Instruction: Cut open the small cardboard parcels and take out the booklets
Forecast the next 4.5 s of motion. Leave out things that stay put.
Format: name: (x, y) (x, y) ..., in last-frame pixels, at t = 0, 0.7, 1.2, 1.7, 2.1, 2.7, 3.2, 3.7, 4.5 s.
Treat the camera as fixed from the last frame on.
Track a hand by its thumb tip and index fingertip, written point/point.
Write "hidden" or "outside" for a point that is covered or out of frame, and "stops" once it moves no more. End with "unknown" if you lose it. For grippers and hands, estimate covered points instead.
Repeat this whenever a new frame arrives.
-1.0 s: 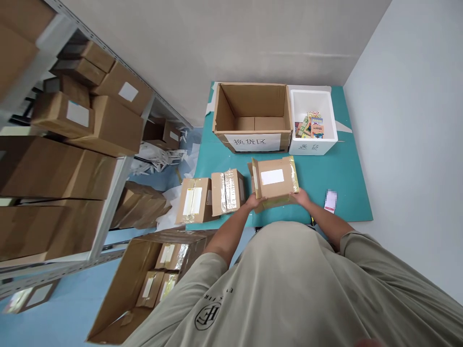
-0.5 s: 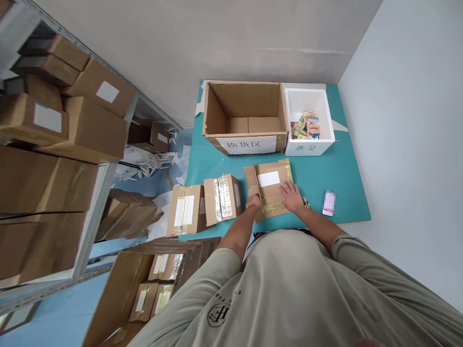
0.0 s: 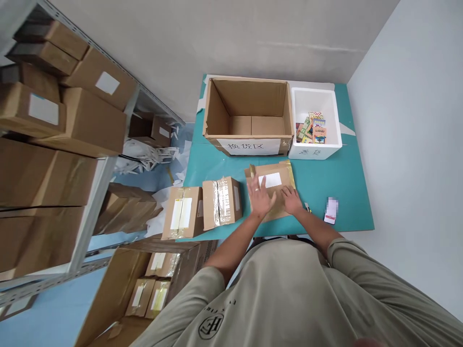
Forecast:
flattened cardboard box with white label: (271, 190) (277, 203) (268, 207) (266, 217) (272, 208) (273, 214) (281, 205) (272, 183) (282, 195)
left hand: (275, 192)/(263, 175) (277, 190)/(272, 180) (272, 196)/(272, 180) (269, 203)/(268, 179) (266, 207)/(266, 175) (269, 202)/(267, 178) (264, 199)/(266, 178) (250, 189)/(257, 178) (266, 187)/(253, 177)
right hand: (281, 203)/(280, 190) (287, 198)/(294, 183) (282, 198)/(285, 193) (272, 201)/(271, 196) (269, 212)/(272, 206) (265, 209)/(270, 198) (276, 174)/(264, 178) (290, 185)/(294, 168) (297, 196)/(302, 193)

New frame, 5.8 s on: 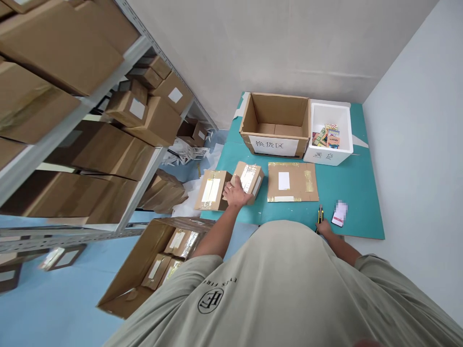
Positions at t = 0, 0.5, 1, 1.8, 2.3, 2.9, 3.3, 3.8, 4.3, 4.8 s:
small cardboard parcel with shiny tape seam: (247, 181) (285, 191) stops
yellow and black utility knife: (320, 216) (309, 206) (288, 188) (252, 192) (259, 192) (266, 192) (285, 192) (294, 192) (311, 193) (316, 195)
left hand: (252, 194)/(235, 176) (272, 203)/(284, 181) (267, 203)/(252, 185) (268, 197)/(264, 200) (269, 195)/(265, 200) (268, 196)/(265, 199) (266, 196)/(265, 198) (277, 202)/(277, 191) (273, 203)/(275, 191) (272, 205)/(276, 192)

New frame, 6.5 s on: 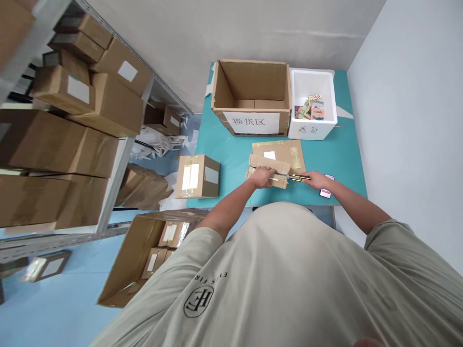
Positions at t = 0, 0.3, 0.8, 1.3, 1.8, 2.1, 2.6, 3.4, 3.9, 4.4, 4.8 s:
yellow and black utility knife: (300, 177) (298, 178) (303, 185) (306, 170) (295, 165) (292, 161) (292, 162) (295, 163) (298, 171) stops
left hand: (269, 186)/(274, 175) (270, 184)/(274, 175) (269, 179)/(274, 178) (269, 179)/(271, 177) (262, 174)/(261, 157) (262, 172)/(267, 165) (262, 174)/(268, 164) (263, 167)/(266, 162) (275, 196)/(271, 186) (266, 186)/(265, 177) (263, 187)/(264, 178)
right hand: (300, 180)/(296, 177) (300, 181)/(296, 178) (301, 186)/(299, 182) (305, 175)/(305, 171) (303, 168)/(294, 163) (300, 162)/(290, 160) (300, 163)/(291, 160) (301, 166)/(294, 162) (300, 176)/(295, 171) stops

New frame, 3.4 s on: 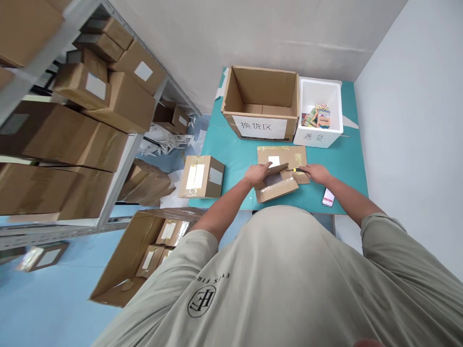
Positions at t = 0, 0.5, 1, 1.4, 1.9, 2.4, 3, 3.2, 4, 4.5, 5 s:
small cardboard parcel with shiny tape seam: (276, 184) (275, 184) (269, 178) (269, 178) (269, 179) (268, 177) (266, 177) (267, 178) (267, 178) (268, 176) (266, 173)
yellow and black utility knife: (299, 170) (301, 178) (300, 177) (298, 178) (298, 179) (297, 178) (296, 180) (297, 181) (298, 186) stops
left hand: (267, 171)/(270, 167) (276, 201)/(273, 191) (268, 191)/(268, 181) (265, 191)/(267, 182) (265, 190)/(267, 182) (262, 188)/(265, 181) (260, 189)/(263, 181) (261, 188)/(264, 181) (259, 189)/(264, 181) (260, 188)/(266, 180) (261, 185)/(263, 178)
right hand: (304, 173)/(298, 169) (303, 182)/(298, 177) (301, 182)/(298, 176) (303, 182)/(296, 177) (301, 184)/(297, 179) (299, 183)/(295, 177) (299, 185)/(292, 179) (300, 185)/(294, 179) (298, 190)/(295, 185) stops

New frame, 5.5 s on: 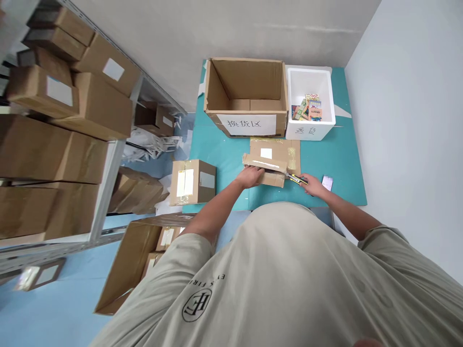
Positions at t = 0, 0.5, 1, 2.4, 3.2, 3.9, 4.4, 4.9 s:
small cardboard parcel with shiny tape seam: (265, 172) (269, 165) (264, 170) (260, 178) (262, 180) (267, 184) stops
yellow and black utility knife: (297, 179) (298, 171) (298, 170) (291, 171) (283, 170) (287, 171) (295, 169) (299, 175)
left hand: (257, 184)/(261, 175) (263, 174)/(269, 172) (269, 180)/(275, 172) (259, 173)/(261, 164) (259, 172)/(263, 162) (263, 174)/(265, 169) (258, 169)/(258, 158) (264, 194)/(265, 193)
right hand: (299, 184)/(296, 177) (299, 176)/(296, 169) (298, 174)/(297, 168) (299, 174)/(288, 168) (292, 173)/(282, 169) (297, 174)/(287, 169) (303, 173)/(295, 166) (296, 180)/(299, 180)

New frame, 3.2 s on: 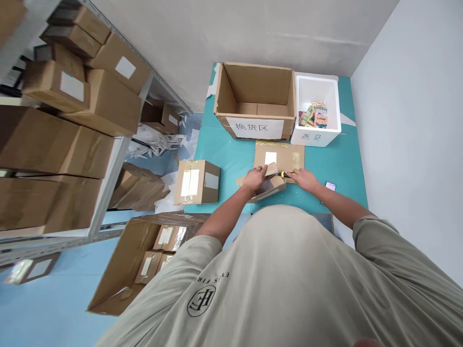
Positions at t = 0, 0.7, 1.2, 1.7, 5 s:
yellow and black utility knife: (287, 174) (291, 175) (299, 174) (302, 180) (303, 176)
left hand: (262, 175)/(267, 166) (267, 177)/(268, 173) (262, 172)/(263, 161) (267, 198)/(267, 196) (253, 171)/(260, 178)
right hand: (295, 178)/(286, 173) (301, 179)/(291, 173) (306, 179)/(298, 171) (299, 185)/(301, 185) (298, 176)/(300, 176)

